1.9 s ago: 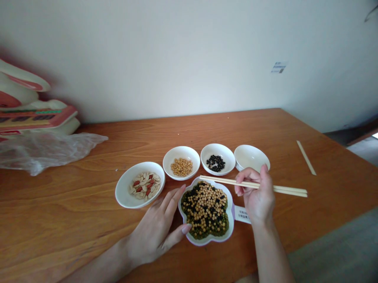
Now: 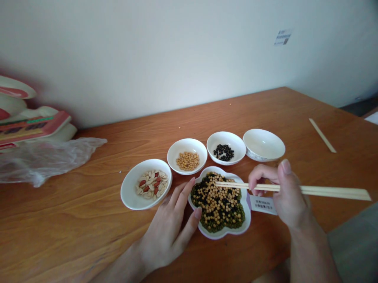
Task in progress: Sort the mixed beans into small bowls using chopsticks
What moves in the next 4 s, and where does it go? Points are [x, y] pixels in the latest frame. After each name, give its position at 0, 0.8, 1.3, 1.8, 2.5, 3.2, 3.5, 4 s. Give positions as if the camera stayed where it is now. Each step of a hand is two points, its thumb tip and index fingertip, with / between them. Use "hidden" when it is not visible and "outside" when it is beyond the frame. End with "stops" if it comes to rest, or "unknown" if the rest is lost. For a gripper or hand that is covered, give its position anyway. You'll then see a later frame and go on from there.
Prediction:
pair of wooden chopsticks: [282, 189] [286, 185] [284, 181] [285, 195] [281, 193] [280, 192] stops
left hand: [197, 211]/[197, 179] [192, 204]/[193, 179] [191, 205]/[195, 181] [195, 207]/[193, 178] stops
right hand: [288, 161]/[252, 193] [313, 157]/[262, 187] [303, 151]/[260, 183] [284, 171]/[253, 198] [276, 169]/[248, 196] [287, 167]/[249, 195] [287, 167]/[247, 195] [279, 167]/[247, 195]

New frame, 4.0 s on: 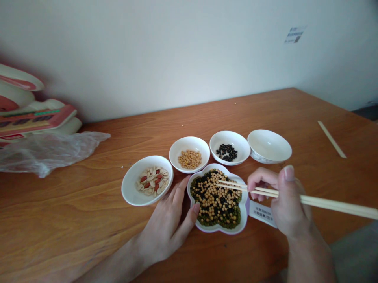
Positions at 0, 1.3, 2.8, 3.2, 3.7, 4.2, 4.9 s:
pair of wooden chopsticks: [286, 196] [272, 187] [286, 197] [277, 193] [284, 191] [285, 195] [279, 191]
left hand: [196, 206]/[197, 178] [195, 205]/[196, 177] [196, 206]/[196, 177] [196, 206]/[196, 177] [196, 206]/[196, 177] [195, 205]/[195, 176] [208, 228]/[197, 177]
right hand: [288, 170]/[251, 198] [295, 158]/[242, 181] [291, 172]/[250, 196] [294, 168]/[241, 184] [305, 165]/[250, 185] [297, 169]/[250, 196] [281, 166]/[247, 193]

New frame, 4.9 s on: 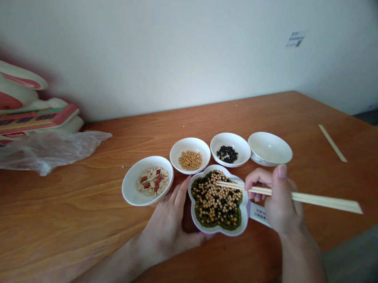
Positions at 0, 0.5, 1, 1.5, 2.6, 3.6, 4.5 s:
pair of wooden chopsticks: [280, 194] [287, 194] [290, 190] [281, 193] [284, 187] [285, 187] [272, 190]
left hand: [208, 230]/[197, 178] [206, 228]/[195, 179] [206, 227]/[190, 204] [206, 232]/[193, 202] [208, 228]/[190, 210] [208, 229]/[191, 216] [208, 230]/[192, 213]
right hand: [282, 168]/[248, 195] [306, 167]/[254, 192] [323, 163]/[260, 186] [311, 166]/[247, 185] [306, 159]/[254, 180] [302, 160]/[252, 182] [276, 167]/[240, 188]

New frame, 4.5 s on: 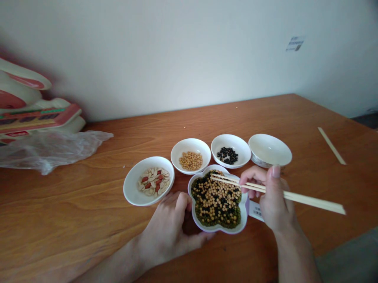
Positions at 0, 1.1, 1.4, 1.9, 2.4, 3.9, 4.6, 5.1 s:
pair of wooden chopsticks: [271, 191] [273, 193] [272, 193] [272, 194] [272, 194] [271, 196] [269, 196] [286, 198]
right hand: [275, 169]/[241, 189] [275, 170]/[242, 192] [274, 170]/[242, 193] [275, 172]/[241, 193] [275, 172]/[240, 193] [274, 175]/[239, 193] [270, 175]/[239, 194] [314, 178]/[249, 193]

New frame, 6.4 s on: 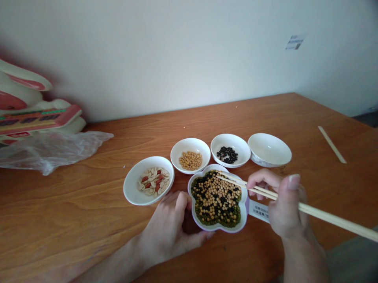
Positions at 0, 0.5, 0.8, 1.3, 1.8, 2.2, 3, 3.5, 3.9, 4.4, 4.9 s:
pair of wooden chopsticks: [287, 201] [280, 196] [278, 198] [279, 198] [276, 199] [270, 197] [279, 196] [277, 195] [282, 201] [266, 201] [284, 196]
right hand: [292, 179]/[248, 194] [284, 174]/[247, 193] [281, 177]/[246, 195] [283, 175]/[245, 194] [306, 181]/[241, 188] [285, 173]/[236, 187] [290, 174]/[245, 193] [281, 172]/[244, 193] [299, 179]/[244, 194] [287, 183]/[232, 191] [308, 177]/[250, 192]

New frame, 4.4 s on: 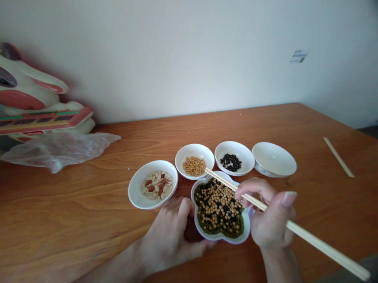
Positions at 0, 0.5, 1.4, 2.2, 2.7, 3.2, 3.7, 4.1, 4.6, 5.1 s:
pair of wooden chopsticks: [270, 211] [288, 207] [287, 209] [277, 210] [280, 209] [272, 208] [271, 208] [273, 209] [270, 209] [274, 210]
right hand: [291, 195]/[236, 199] [312, 190]/[253, 201] [300, 187]/[251, 200] [295, 189]/[242, 197] [291, 188]/[246, 207] [277, 186]/[240, 206] [273, 185]/[239, 206] [278, 188]/[240, 208] [269, 186]/[239, 208] [278, 187]/[242, 208]

